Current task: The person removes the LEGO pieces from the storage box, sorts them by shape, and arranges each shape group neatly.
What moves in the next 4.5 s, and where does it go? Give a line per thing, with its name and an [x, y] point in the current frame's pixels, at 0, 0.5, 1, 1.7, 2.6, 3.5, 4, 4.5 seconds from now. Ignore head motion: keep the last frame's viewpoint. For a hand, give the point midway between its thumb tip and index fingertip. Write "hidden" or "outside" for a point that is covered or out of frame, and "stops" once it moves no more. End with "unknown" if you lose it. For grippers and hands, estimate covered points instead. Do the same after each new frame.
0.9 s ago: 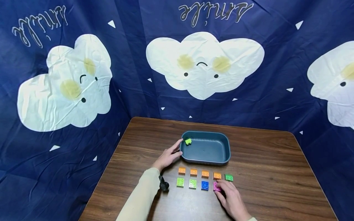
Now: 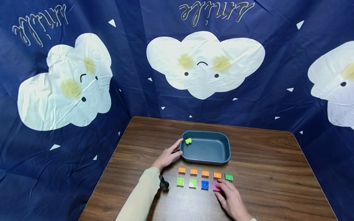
right hand: [211, 191] [214, 186] [210, 164] [194, 148] [183, 144] [182, 146] [184, 148] [185, 145]

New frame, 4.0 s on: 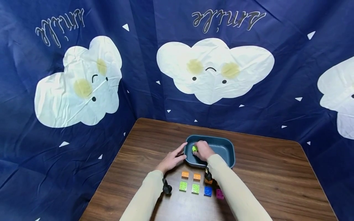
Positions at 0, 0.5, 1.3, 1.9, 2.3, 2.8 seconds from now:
lime green square LEGO brick: [195, 149] [197, 149] [204, 152] [218, 160] [230, 180] [234, 195]
right hand: [189, 152] [190, 149] [198, 154] [211, 162] [224, 181] [229, 196]

